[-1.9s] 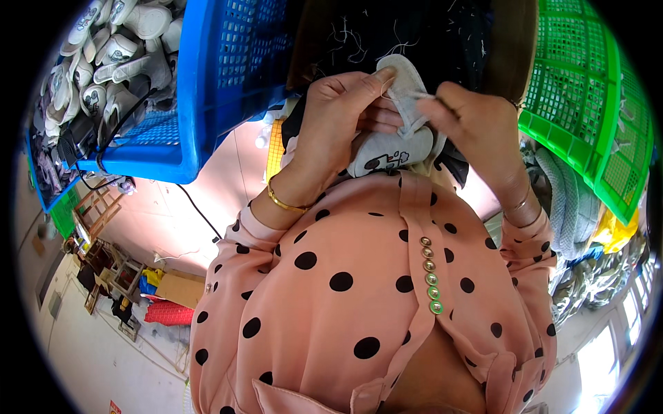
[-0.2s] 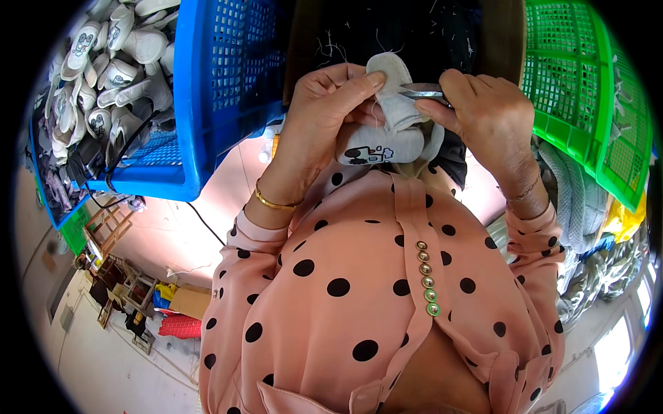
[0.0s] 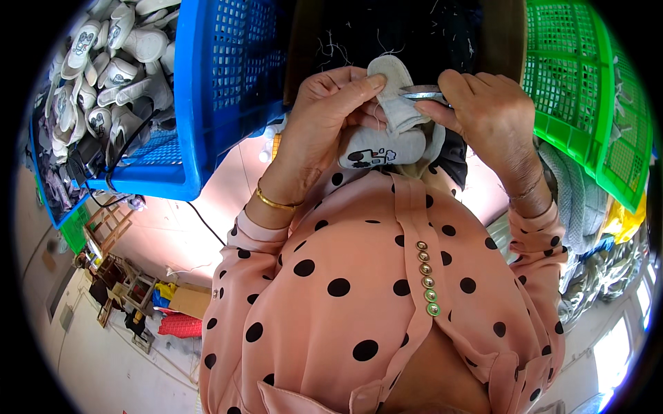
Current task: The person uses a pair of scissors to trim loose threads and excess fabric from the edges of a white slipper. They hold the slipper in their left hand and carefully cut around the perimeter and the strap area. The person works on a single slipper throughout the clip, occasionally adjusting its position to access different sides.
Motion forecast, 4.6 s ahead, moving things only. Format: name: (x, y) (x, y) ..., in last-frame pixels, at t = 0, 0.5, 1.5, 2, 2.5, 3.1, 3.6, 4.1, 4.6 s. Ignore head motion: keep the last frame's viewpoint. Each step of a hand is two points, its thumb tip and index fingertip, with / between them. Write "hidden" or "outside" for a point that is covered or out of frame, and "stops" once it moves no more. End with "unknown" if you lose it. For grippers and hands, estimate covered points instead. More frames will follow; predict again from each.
white slipper with strap: (394, 135) (394, 134) (444, 59) (432, 125) (417, 157) (404, 143) (402, 144) (402, 147) (405, 150)
small metal thread scissors: (427, 94) (442, 66) (494, 83) (512, 69) (483, 95) (458, 98) (445, 108) stops
left hand: (375, 78)/(380, 91) (378, 87)/(380, 100) (455, 102)/(458, 87) (430, 92)/(428, 62) (434, 110)/(430, 110) (410, 100)/(415, 97) (406, 99)/(412, 94) (408, 102)/(413, 97) (408, 105)/(414, 98)
right hand: (419, 105)/(459, 100) (424, 95)/(441, 91) (459, 80)/(474, 70) (484, 81)/(470, 83) (453, 101)/(449, 105) (453, 111)/(480, 94) (440, 123)/(466, 104) (451, 116)/(481, 114) (447, 118)/(480, 119)

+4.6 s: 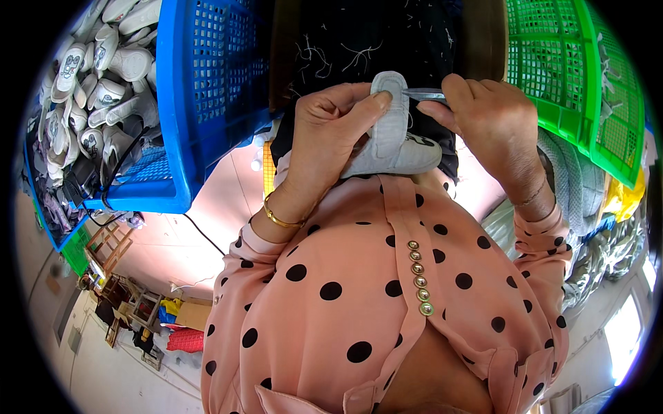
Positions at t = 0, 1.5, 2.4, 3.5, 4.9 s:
small metal thread scissors: (428, 95) (425, 94) (421, 69) (424, 64) (435, 94)
left hand: (387, 99)/(393, 92) (383, 95)/(388, 90) (389, 93)/(386, 81) (395, 108)/(402, 90) (403, 91)/(393, 71)
right hand: (430, 109)/(463, 106) (417, 109)/(454, 98) (403, 79)/(404, 94) (405, 69)/(407, 92) (433, 105)/(466, 101)

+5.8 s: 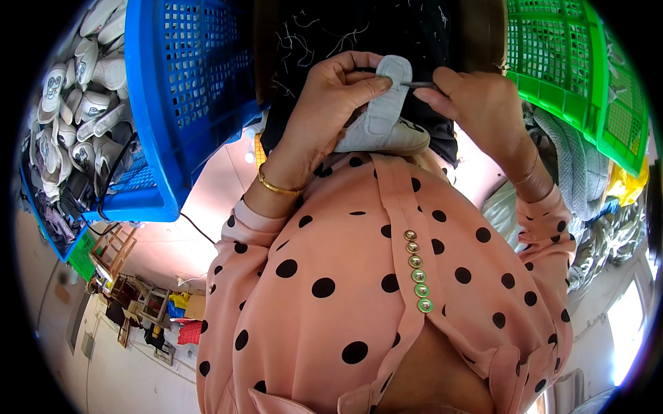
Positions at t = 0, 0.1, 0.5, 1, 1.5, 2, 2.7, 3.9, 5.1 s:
small metal thread scissors: (424, 85) (435, 57) (427, 57) (429, 52) (423, 53) (420, 78) (411, 52) (424, 60) (404, 70)
left hand: (389, 82)/(388, 62) (388, 80)/(386, 61) (386, 84)/(383, 57) (346, 58)/(343, 43) (389, 86)/(386, 76) (390, 78)/(384, 71) (368, 70)/(371, 68) (346, 69)/(348, 54) (377, 82)/(381, 75)
right hand: (422, 92)/(453, 90) (426, 76)/(446, 82) (409, 70)/(410, 84) (410, 67)/(410, 81) (406, 64)/(413, 77) (420, 90)/(455, 85) (408, 62)/(414, 72) (400, 68)/(403, 75) (397, 88)/(438, 80)

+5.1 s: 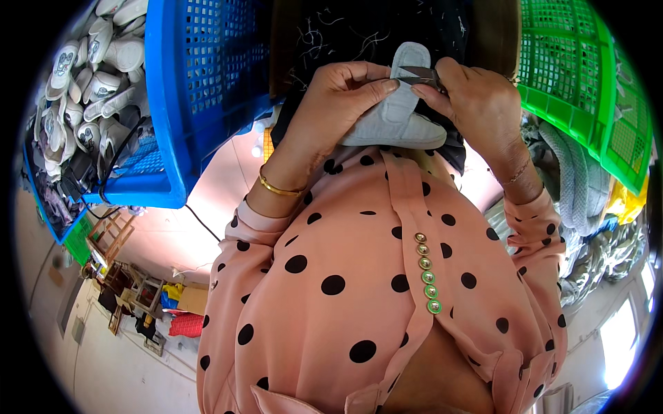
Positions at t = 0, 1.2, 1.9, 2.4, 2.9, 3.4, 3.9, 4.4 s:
small metal thread scissors: (422, 76) (435, 61) (442, 41) (409, 86) (418, 73) (412, 89) stops
left hand: (396, 85)/(399, 78) (391, 84)/(389, 78) (386, 92)/(382, 87) (380, 91)/(381, 85) (366, 82)/(367, 77) (389, 106)/(383, 87) (392, 105)/(388, 89) (395, 108)/(389, 94)
right hand: (414, 92)/(454, 87) (413, 67)/(413, 68) (430, 54)/(438, 63) (406, 98)/(441, 96) (409, 87)/(441, 89) (411, 102)/(442, 95) (408, 104)/(437, 97) (413, 104)/(443, 100)

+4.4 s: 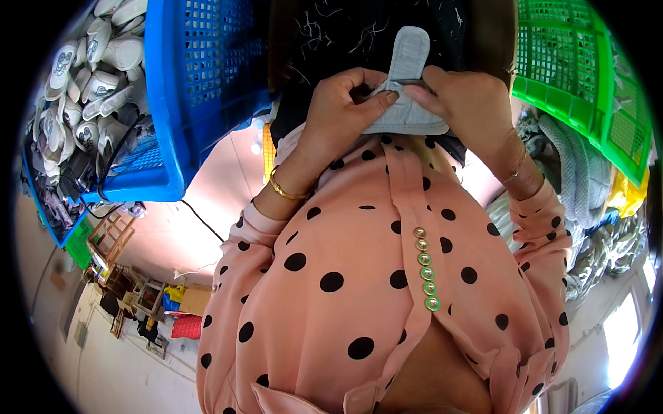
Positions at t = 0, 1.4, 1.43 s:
white slipper with strap: (404, 108) (515, 131) (513, 123)
small metal thread scissors: (411, 83) (595, 129) (595, 123)
left hand: (397, 97)/(390, 84) (482, 141)/(482, 104) (483, 138)/(484, 105)
right hand: (414, 93)/(443, 89) (581, 111)/(545, 111) (592, 108)/(558, 97)

